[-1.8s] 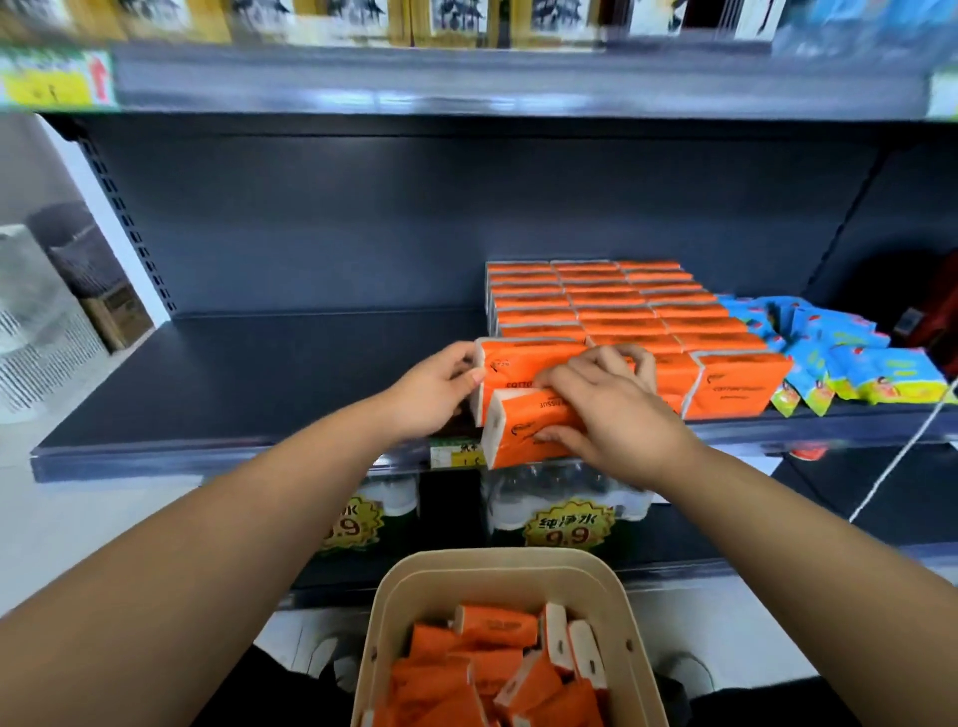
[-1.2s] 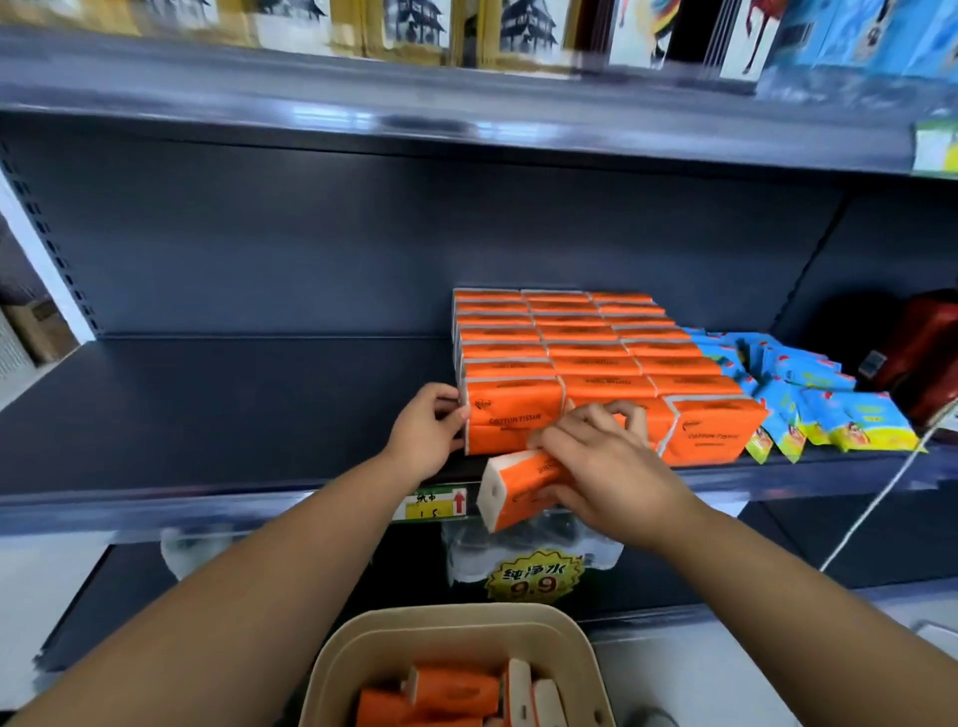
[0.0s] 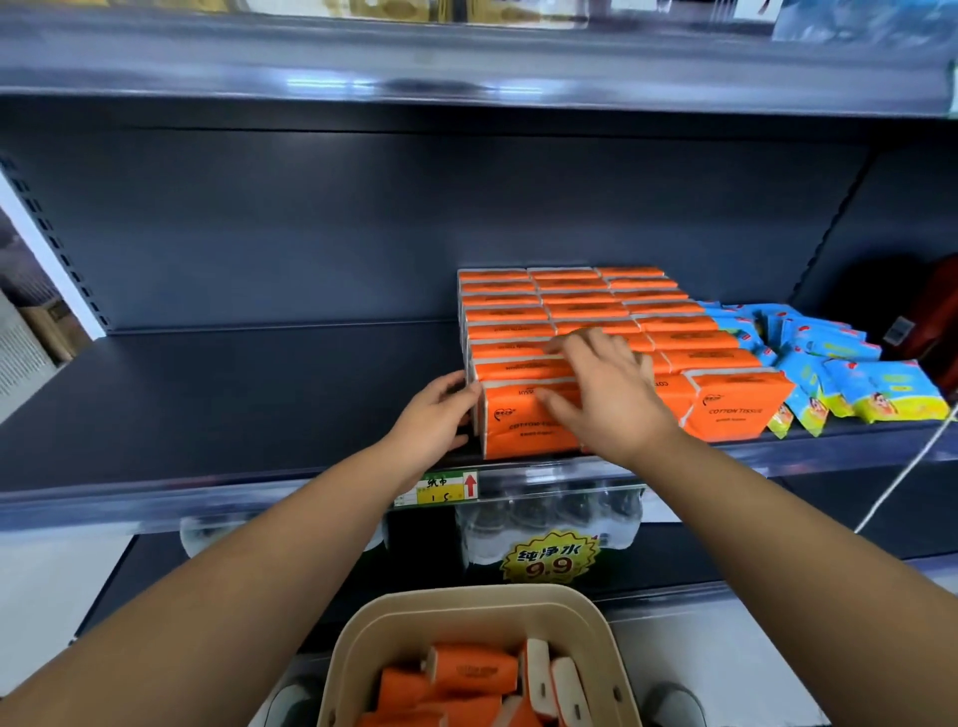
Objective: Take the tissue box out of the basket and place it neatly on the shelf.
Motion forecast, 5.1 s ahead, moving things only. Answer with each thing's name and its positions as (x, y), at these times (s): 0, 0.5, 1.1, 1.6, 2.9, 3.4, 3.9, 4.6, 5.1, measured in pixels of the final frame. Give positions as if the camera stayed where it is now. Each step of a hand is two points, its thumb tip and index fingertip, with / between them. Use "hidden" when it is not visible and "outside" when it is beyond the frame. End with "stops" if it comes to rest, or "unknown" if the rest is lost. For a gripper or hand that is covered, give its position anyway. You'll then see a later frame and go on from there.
left hand: (482, 379)/(471, 370) (501, 376)/(480, 347) (493, 442)/(477, 412) (452, 652)/(456, 601) outside outside (398, 689)/(422, 676) (425, 692)/(427, 633) (435, 704)/(447, 684)
right hand: (538, 384)/(546, 343) (594, 399)/(635, 357) (566, 491)/(559, 428) (510, 620)/(483, 560) outside outside (466, 706)/(463, 716) outside/(484, 675) outside/(487, 697)

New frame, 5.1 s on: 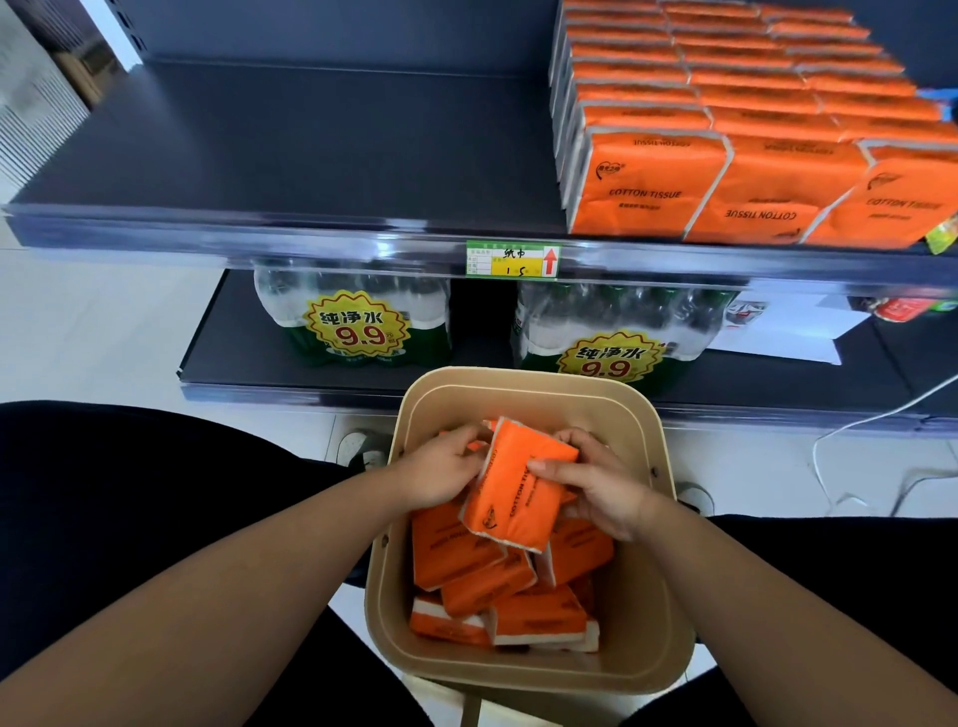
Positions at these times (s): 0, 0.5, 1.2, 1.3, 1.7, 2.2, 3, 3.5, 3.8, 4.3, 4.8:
orange tissue pack: (519, 484) (544, 454) (576, 408) (585, 396) (573, 406) (545, 407) (560, 296) (540, 41) outside (501, 37) (495, 53)
orange tissue pack: hidden (452, 476) (495, 488) (485, 473) (496, 437) (489, 384) (544, 220) outside outside outside (489, 4)
left hand: (492, 450)/(502, 439) (453, 544)/(490, 466) (500, 487)/(505, 442) (486, 475)/(486, 433) (493, 423)/(485, 400) (485, 373)/(496, 372) (541, 274)/(524, 230) outside outside outside (461, 82)/(476, 17)
right hand: (526, 475)/(540, 452) (559, 435)/(560, 422) (601, 400)/(602, 391) (610, 396)/(614, 390) (597, 407)/(590, 394) (573, 404)/(564, 395) (580, 305)/(620, 264) (575, 98)/(623, 32) (538, 20)/outside (521, 39)/outside (523, 60)/(540, 10)

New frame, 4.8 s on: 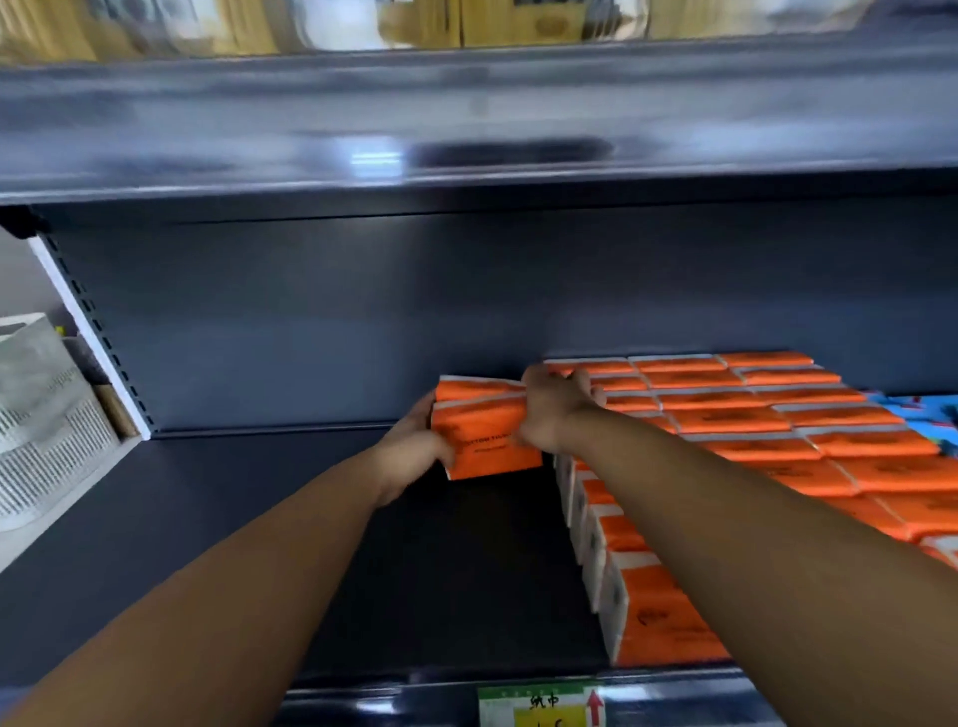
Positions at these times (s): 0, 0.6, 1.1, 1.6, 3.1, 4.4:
orange tissue pack: (489, 436) (502, 412) stops
orange tissue pack: (479, 390) (485, 373) (489, 373) stops
left hand: (457, 463)/(468, 396) (480, 438)/(453, 381) (467, 450)/(442, 377) (449, 476)/(450, 373) outside outside
right hand: (517, 433)/(526, 385) (547, 387)/(519, 357) (535, 413)/(521, 359) (589, 455)/(580, 363) outside outside

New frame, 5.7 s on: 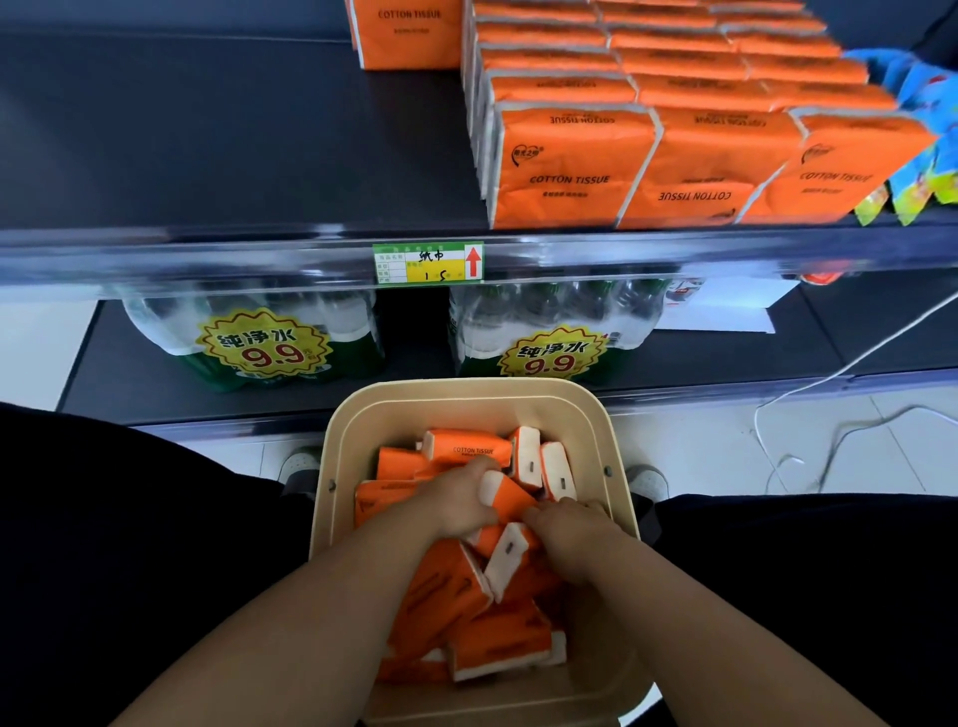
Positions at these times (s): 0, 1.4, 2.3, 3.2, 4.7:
orange tissue pack: (504, 501) (471, 398) (376, 92) outside outside
orange tissue pack: (518, 561) (473, 531) (354, 277) (384, 36) (406, 47)
left hand: (501, 513)/(498, 462) (424, 399)/(433, 349) (299, 96)/outside (321, 21)/outside outside
right hand: (538, 542)/(521, 516) (505, 524)/(481, 486) (444, 226)/(418, 167) (441, 21)/outside (455, 31)/outside

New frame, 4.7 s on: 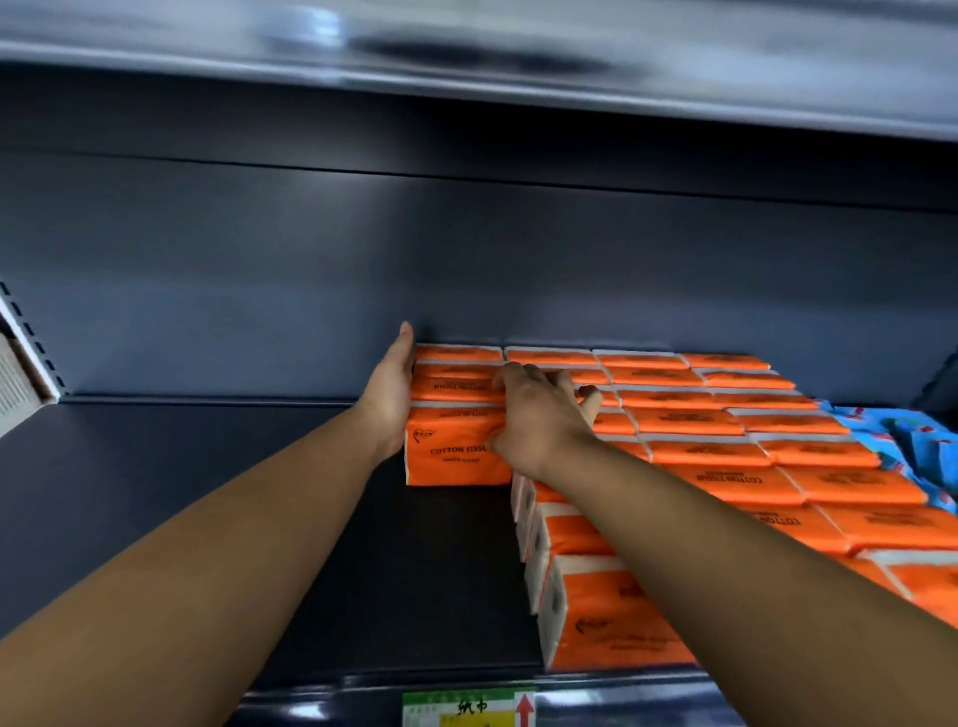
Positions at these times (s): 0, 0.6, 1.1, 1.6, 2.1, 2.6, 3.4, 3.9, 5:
left hand: (416, 322)/(457, 352) (445, 358)/(417, 346) (506, 543)/(466, 451) outside/(450, 664) outside outside outside outside outside
right hand: (502, 432)/(500, 368) (517, 421)/(525, 361) (622, 560)/(637, 433) outside/(671, 659) outside outside outside outside outside

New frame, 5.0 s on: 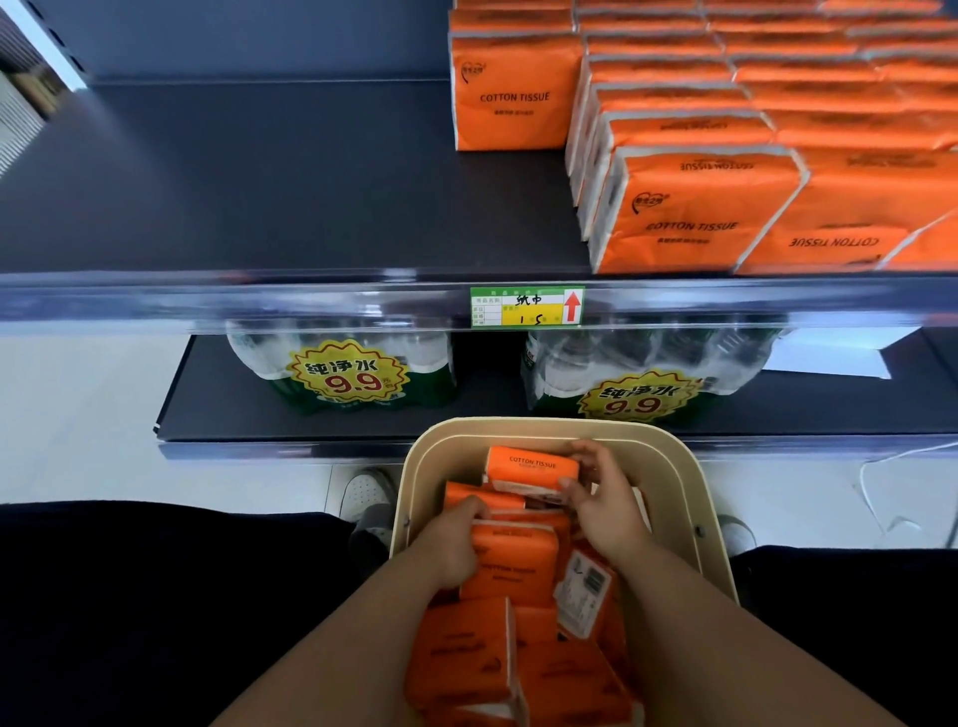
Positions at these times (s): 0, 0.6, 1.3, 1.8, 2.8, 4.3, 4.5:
orange tissue pack: (531, 472) (540, 491) (557, 506) (585, 502) (599, 446) (504, 97) (513, 96)
orange tissue pack: (509, 561) (520, 561) (525, 565) (523, 576) (518, 561) (440, 133) (455, 126)
left hand: (470, 553)/(493, 523) (488, 570)/(492, 481) (492, 565)/(504, 484) (483, 576)/(497, 530) (472, 510)/(482, 466) (416, 188)/(413, 135) (431, 182)/(426, 130)
right hand: (564, 475)/(566, 446) (586, 461)/(584, 460) (606, 464)/(569, 531) (607, 501)/(619, 486) (639, 471)/(640, 425) (542, 104)/(541, 45) (569, 102)/(568, 55)

